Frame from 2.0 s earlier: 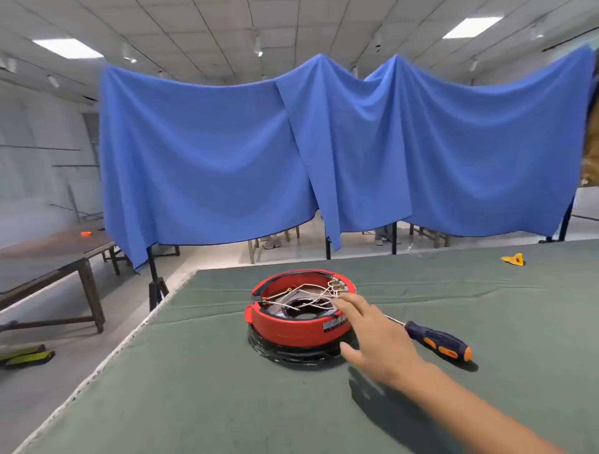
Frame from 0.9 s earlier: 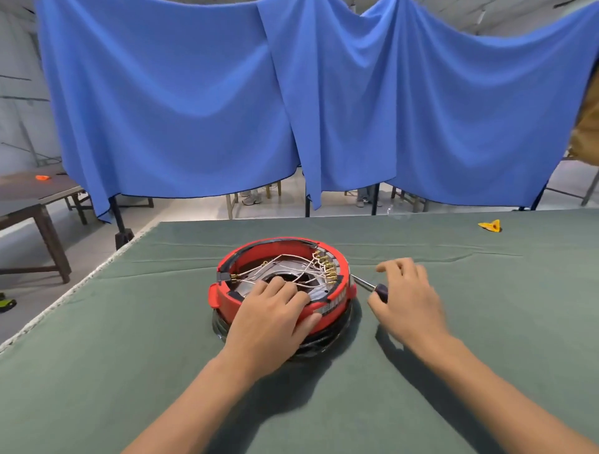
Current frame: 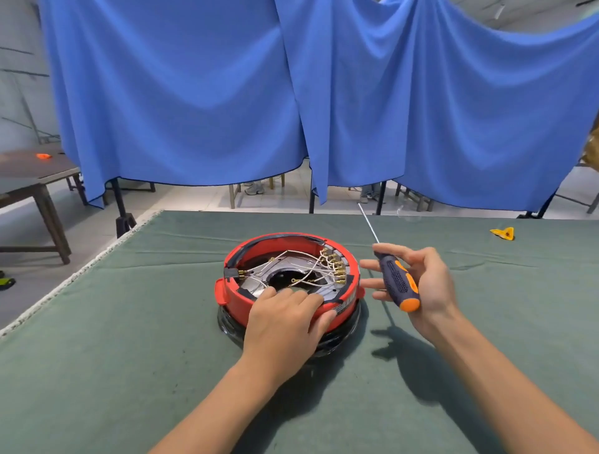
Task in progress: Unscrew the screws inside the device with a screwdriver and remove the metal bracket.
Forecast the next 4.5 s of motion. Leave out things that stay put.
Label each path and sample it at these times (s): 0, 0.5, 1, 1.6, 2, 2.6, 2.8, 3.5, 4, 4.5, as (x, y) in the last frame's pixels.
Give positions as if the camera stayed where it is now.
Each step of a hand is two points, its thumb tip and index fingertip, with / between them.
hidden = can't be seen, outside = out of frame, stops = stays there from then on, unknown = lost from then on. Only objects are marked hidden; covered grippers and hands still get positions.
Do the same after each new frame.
round red and black appliance base: (289, 290) (280, 292) (276, 314) (268, 333) (272, 336) (269, 333) (270, 332) (273, 332) (285, 328) (290, 328)
black and orange screwdriver: (392, 269) (398, 236) (452, 231) (420, 221) (371, 201) (373, 195) (371, 197) (360, 197) (347, 204) (357, 199)
left hand: (332, 309)/(318, 310) (339, 307)/(321, 308) (302, 236)/(300, 233) (279, 271)/(272, 247) (273, 268)/(269, 262) (269, 264)/(285, 248) (269, 263)/(283, 249) (273, 259)/(283, 243) (275, 261)/(283, 243) (280, 259)/(290, 238)
right hand: (403, 255)/(371, 249) (377, 243)/(396, 236) (432, 213)/(424, 235) (401, 215)/(389, 219) (352, 204)/(352, 216) (350, 196)/(372, 211) (348, 199)/(368, 214) (337, 198)/(352, 204) (309, 188)/(316, 218) (328, 190)/(326, 208)

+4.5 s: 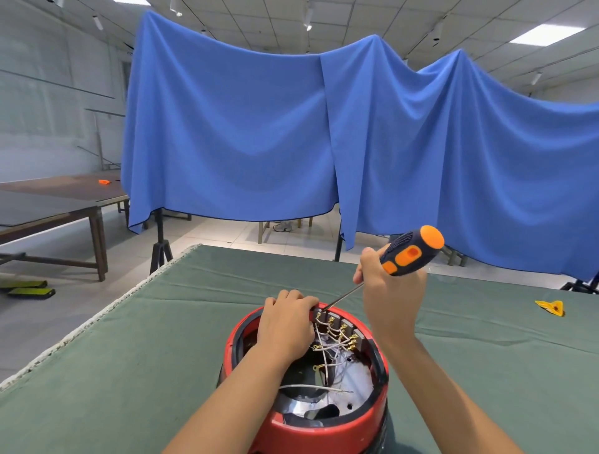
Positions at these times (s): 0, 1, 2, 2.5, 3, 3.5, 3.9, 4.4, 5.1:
black and orange screwdriver: (393, 264) (409, 228) (401, 225) (414, 242) (371, 222) (390, 212) (403, 223) (377, 216) (405, 223)
left hand: (307, 310)/(319, 289) (309, 318)/(311, 289) (306, 298)/(310, 289) (300, 303)/(310, 287) (301, 306)/(310, 285) (301, 307)/(311, 285) (300, 308)/(310, 285) stops
right hand: (365, 253)/(361, 269) (385, 231)/(389, 239) (376, 228)/(385, 238) (384, 239)/(385, 252) (347, 227)/(354, 243) (367, 220)/(374, 226) (374, 225)/(382, 235) (350, 220)/(362, 230) (376, 227)/(388, 232)

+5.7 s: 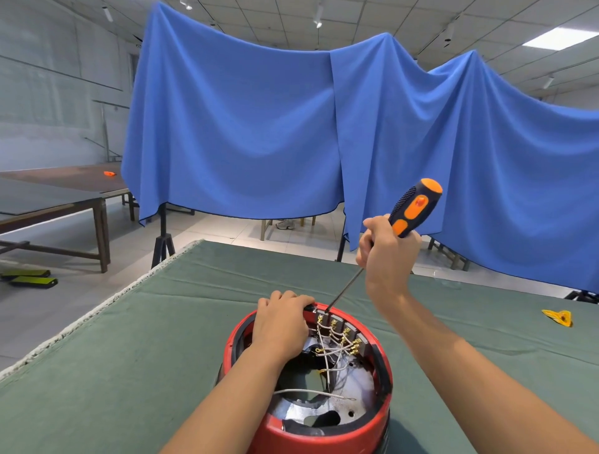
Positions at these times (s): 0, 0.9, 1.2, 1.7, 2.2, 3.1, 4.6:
black and orange screwdriver: (400, 227) (424, 243) (418, 259) (428, 239) (438, 242) (463, 275) (466, 267)
left hand: (298, 308)/(313, 286) (299, 307)/(313, 286) (295, 306)/(314, 285) (290, 302)/(301, 295) (327, 321)/(308, 324) (320, 312)/(315, 327) (315, 310)/(322, 303)
right hand: (364, 223)/(375, 240) (395, 244)/(408, 250) (388, 261)/(399, 265) (392, 234)/(409, 252) (403, 233)/(418, 254) (428, 254)/(439, 282) (432, 259)/(445, 273)

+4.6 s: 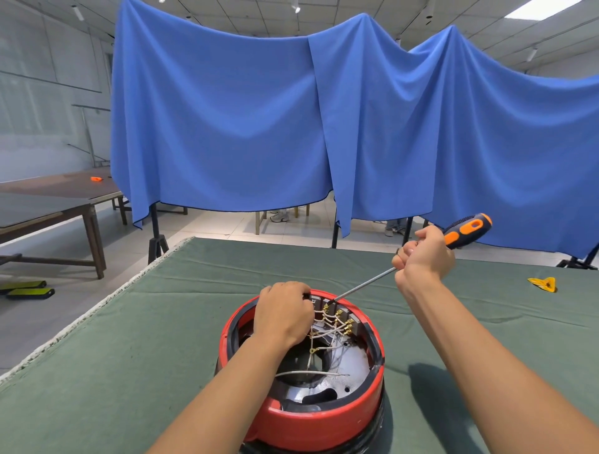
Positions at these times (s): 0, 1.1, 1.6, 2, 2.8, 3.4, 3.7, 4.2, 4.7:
round red and black appliance base: (302, 371) (303, 371) (302, 371) (302, 371) (305, 372) (305, 373) (305, 372) (309, 378) (313, 379)
black and orange screwdriver: (446, 241) (423, 222) (434, 254) (440, 233) (447, 240) (445, 237) (452, 233) (460, 242) (453, 247)
left hand: (304, 295)/(311, 287) (290, 298)/(309, 282) (287, 298)/(308, 281) (287, 299)/(309, 282) (290, 296)/(309, 281) (290, 294)/(310, 282) (310, 302)/(324, 281) (313, 310)/(318, 292) (311, 311)/(304, 299)
right hand: (413, 236)/(426, 248) (389, 218)/(400, 236) (399, 249)/(415, 262) (405, 222)/(418, 244) (411, 234)/(425, 251) (407, 234)/(425, 252) (414, 226)/(431, 248) (423, 223)/(427, 251) (422, 237)/(409, 249)

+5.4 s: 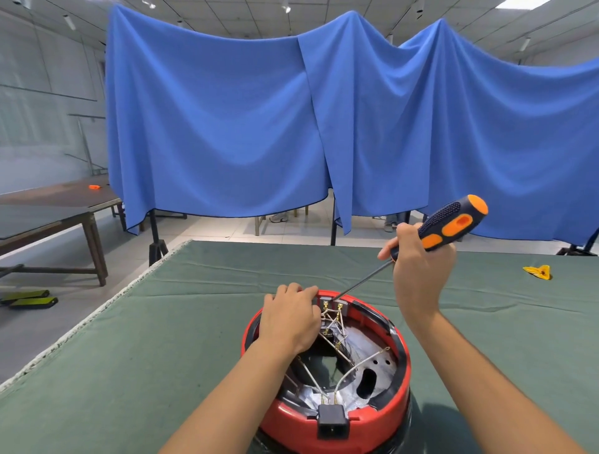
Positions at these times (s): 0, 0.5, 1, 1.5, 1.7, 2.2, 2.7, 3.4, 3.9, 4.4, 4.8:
black and orange screwdriver: (428, 241) (416, 225) (404, 198) (432, 192) (416, 199) (400, 208) (376, 195) (378, 185) (397, 189) (388, 198) (393, 195)
left hand: (312, 300)/(315, 281) (310, 299)/(315, 278) (310, 297)/(318, 279) (309, 299)/(320, 280) (309, 300)/(320, 280) (308, 299)/(319, 279) (309, 299)/(320, 277) (292, 300)/(302, 281) (277, 299)/(292, 292) stops
right hand: (399, 224)/(392, 246) (387, 218)/(385, 237) (381, 203)/(388, 212) (400, 193)/(414, 208) (386, 198)/(395, 214) (371, 208)/(379, 223) (344, 201)/(360, 214) (354, 204)/(364, 201) (363, 194)/(379, 206) (356, 202)/(372, 216) (356, 197)/(370, 212)

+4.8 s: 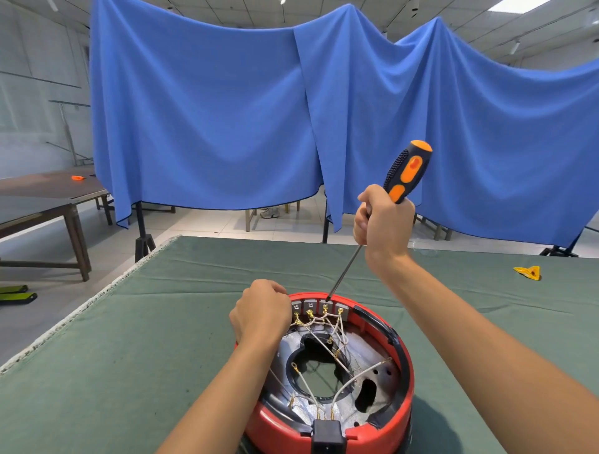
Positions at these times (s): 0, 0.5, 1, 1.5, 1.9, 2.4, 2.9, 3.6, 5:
black and orange screwdriver: (396, 194) (376, 183) (386, 192) (398, 198) (394, 185) (372, 206) (382, 189) (371, 178) (405, 197)
left hand: (271, 299)/(287, 293) (269, 299)/(286, 291) (269, 299)/(285, 290) (270, 299)/(285, 289) (283, 296)/(296, 277) (293, 300)/(308, 283) (293, 300)/(310, 283) (290, 303)/(309, 282) (296, 302)/(313, 284)
right hand: (358, 195)/(373, 211) (346, 195)/(362, 200) (362, 210)/(372, 208) (369, 213)/(385, 213) (361, 194)/(381, 204) (344, 215)/(362, 221) (348, 198)/(367, 209) (346, 197)/(359, 196) (375, 214)/(392, 213)

